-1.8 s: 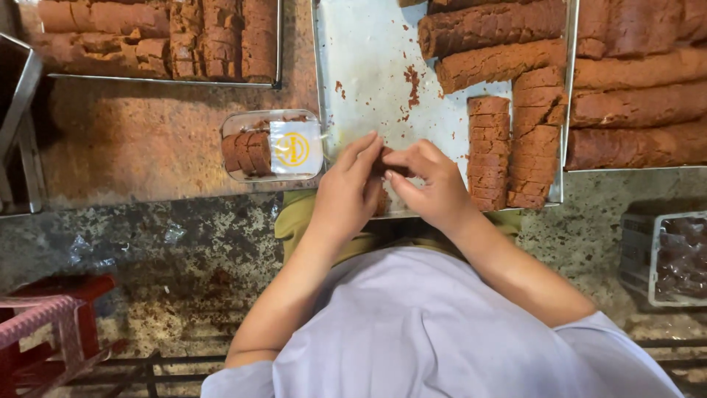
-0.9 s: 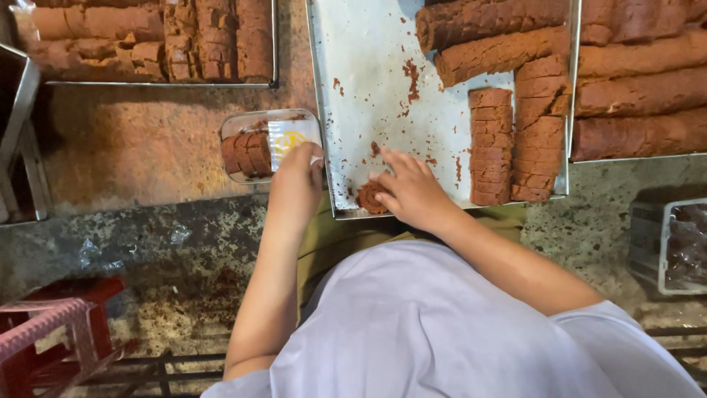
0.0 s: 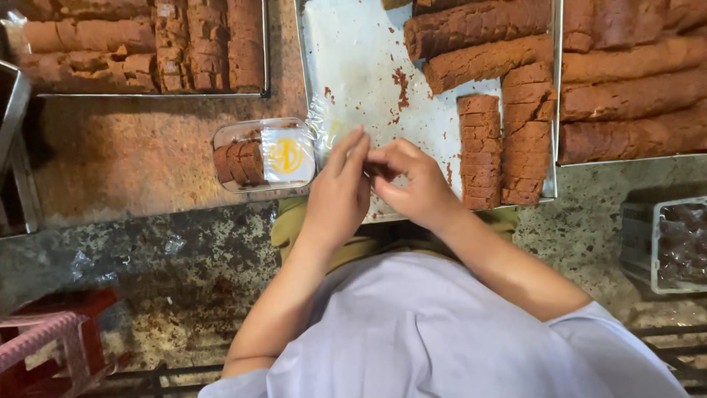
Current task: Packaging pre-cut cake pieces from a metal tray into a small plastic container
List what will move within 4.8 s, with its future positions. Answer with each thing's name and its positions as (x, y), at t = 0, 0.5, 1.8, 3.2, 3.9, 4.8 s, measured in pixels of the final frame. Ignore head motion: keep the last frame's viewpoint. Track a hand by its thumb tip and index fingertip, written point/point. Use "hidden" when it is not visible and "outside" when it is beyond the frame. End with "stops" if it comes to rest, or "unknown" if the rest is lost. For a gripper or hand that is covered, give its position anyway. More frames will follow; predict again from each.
brown cake slice: hidden hidden (459, 117) (381, 154) (418, 160) hidden
clear wrapper with yellow logo: (287, 155) (283, 141) (424, 155) hidden hidden hidden
left hand: (361, 174)/(366, 137) (306, 160)/(304, 146) (400, 195)/(417, 174) (370, 178)/(389, 140) (366, 176)/(373, 156) (306, 156)/(312, 146)
right hand: (372, 177)/(364, 153) (481, 83)/(514, 25) (422, 152)/(415, 120) (383, 172)/(387, 146) (418, 142)/(407, 125) (411, 164)/(428, 134)

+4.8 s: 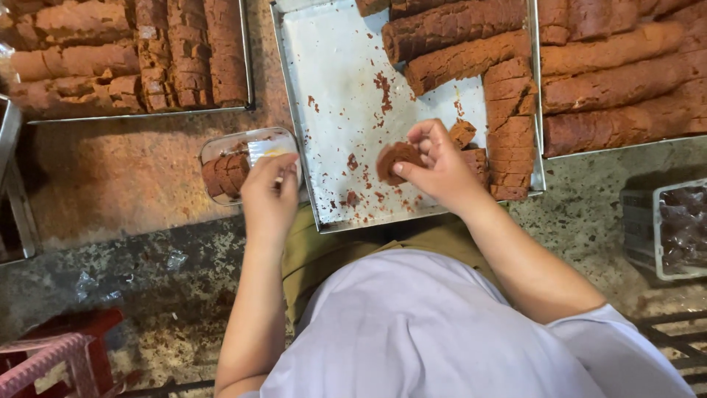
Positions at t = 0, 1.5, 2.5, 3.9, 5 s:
brown cake slice: (462, 134) (463, 128) (381, 146) hidden hidden
clear wrapper with yellow logo: hidden hidden (273, 163) (271, 156) (403, 148)
left hand: (293, 169)/(298, 158) (298, 176)/(295, 176) (369, 169)/(375, 123) (292, 172)/(291, 170) (346, 207)/(356, 178)
right hand: (396, 170)/(410, 140) (444, 176)/(435, 149) (384, 168)/(399, 146) (416, 173)/(411, 146) (423, 146)/(404, 110)

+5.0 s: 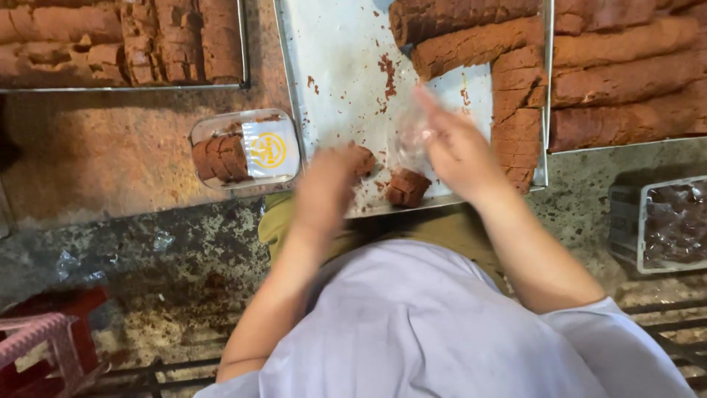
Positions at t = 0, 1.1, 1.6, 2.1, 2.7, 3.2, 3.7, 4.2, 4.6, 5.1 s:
brown cake slice: (408, 186) hidden (398, 184) (376, 157) hidden hidden hidden hidden hidden hidden
brown cake slice: hidden hidden hidden (431, 121) (431, 121) (391, 144) (363, 162) hidden hidden hidden
broken brown cake piece: hidden hidden hidden hidden (397, 198) (397, 198) (397, 198) (397, 198) (424, 147) (423, 120)
clear wrapper with yellow logo: hidden hidden hidden (268, 148) (260, 145) (263, 139) (325, 137) hidden hidden hidden
left hand: (344, 192)/(355, 163) (380, 200)/(405, 170) (284, 142)/(283, 155) (363, 170)/(375, 131) (304, 156)/(304, 137) (298, 143)/(304, 135) (351, 165)/(357, 129) (374, 124)/(360, 122) (370, 128)/(359, 122) (377, 149)/(385, 133)
right hand: (430, 133)/(413, 92) (390, 156)/(372, 140) (394, 197)/(405, 181) (382, 176)/(382, 170) (475, 94)/(500, 45) (391, 160)/(409, 139) (365, 168)/(357, 151) (445, 139)/(452, 113) (426, 143)/(428, 128) (423, 141)/(448, 116)

